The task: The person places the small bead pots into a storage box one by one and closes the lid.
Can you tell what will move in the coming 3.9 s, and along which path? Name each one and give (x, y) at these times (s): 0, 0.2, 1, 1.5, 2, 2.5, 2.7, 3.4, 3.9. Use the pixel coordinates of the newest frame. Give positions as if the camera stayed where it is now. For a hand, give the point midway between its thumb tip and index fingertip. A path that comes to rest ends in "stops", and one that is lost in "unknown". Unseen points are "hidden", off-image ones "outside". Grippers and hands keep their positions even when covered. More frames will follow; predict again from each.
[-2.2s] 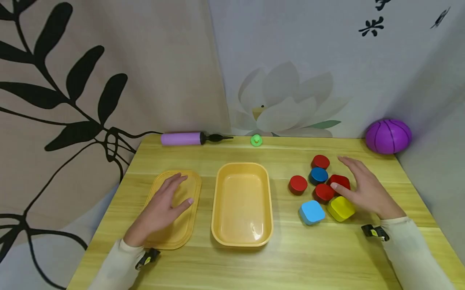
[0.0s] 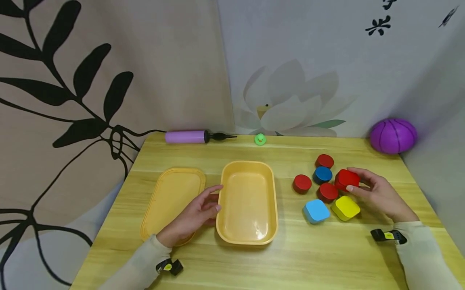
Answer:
red square bead pot: (347, 180) (341, 180) (301, 183) (277, 189) (253, 202) (239, 215) (237, 220) (232, 226) (232, 227)
right hand: (342, 178) (337, 177) (297, 180) (271, 188) (245, 201) (231, 215) (229, 221) (224, 225) (235, 210)

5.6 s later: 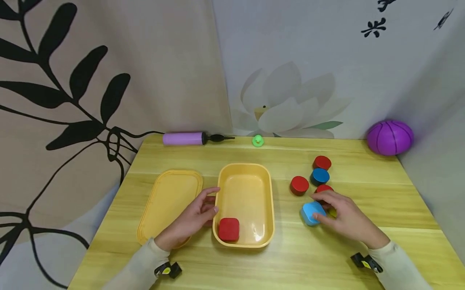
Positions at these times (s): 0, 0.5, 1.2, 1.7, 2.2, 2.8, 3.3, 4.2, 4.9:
light blue square bead pot: (312, 213) (312, 214) (309, 210) (296, 202) (276, 204) (259, 214) (252, 225) stops
right hand: (307, 207) (303, 213) (301, 210) (287, 202) (267, 204) (249, 215) (241, 227) (241, 219) (275, 205)

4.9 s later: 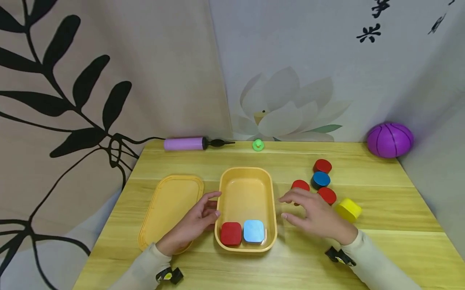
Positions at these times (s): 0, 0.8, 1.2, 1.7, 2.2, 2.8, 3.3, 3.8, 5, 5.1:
yellow square bead pot: (348, 210) (348, 210) (352, 210) (348, 205) (331, 196) (307, 188) (283, 188) (261, 190) (230, 209) (230, 209)
right hand: (276, 209) (330, 201) (340, 208) (340, 206) (330, 203) (305, 186) (278, 190) (256, 193) (226, 209) (227, 210)

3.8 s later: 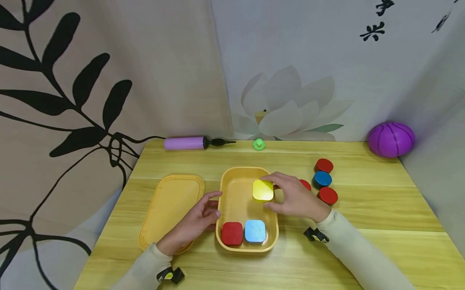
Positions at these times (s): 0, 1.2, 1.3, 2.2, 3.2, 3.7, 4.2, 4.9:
yellow square bead pot: (263, 190) (232, 209) stops
right hand: (257, 192) (227, 209) (228, 210) (240, 197) (296, 188) (323, 189) (326, 195) (321, 196)

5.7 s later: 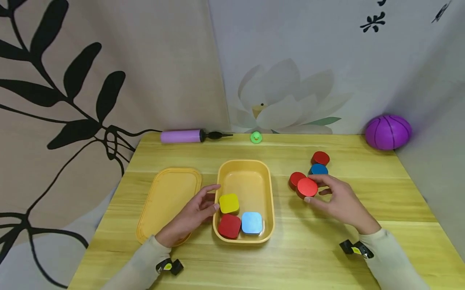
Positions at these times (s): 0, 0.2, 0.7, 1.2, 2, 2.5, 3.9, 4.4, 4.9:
red round bead pot: (307, 188) (299, 188) (273, 185) (256, 187) (247, 201) stops
right hand: (301, 188) (293, 187) (268, 186) (250, 186) (241, 202) (240, 202) (280, 169) (290, 172) (290, 179)

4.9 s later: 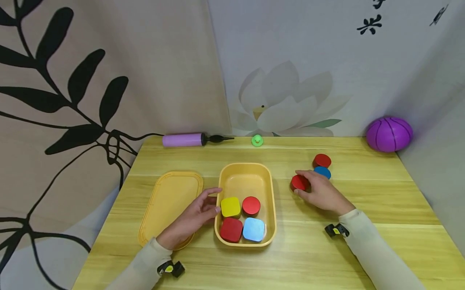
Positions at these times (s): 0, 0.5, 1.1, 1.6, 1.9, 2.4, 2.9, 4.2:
red round bead pot: (299, 184) (297, 181) (291, 175) (274, 168) (259, 169) (241, 177) (236, 181) (231, 189)
right hand: (292, 181) (289, 179) (283, 173) (264, 168) (250, 169) (234, 177) (229, 182) (234, 181)

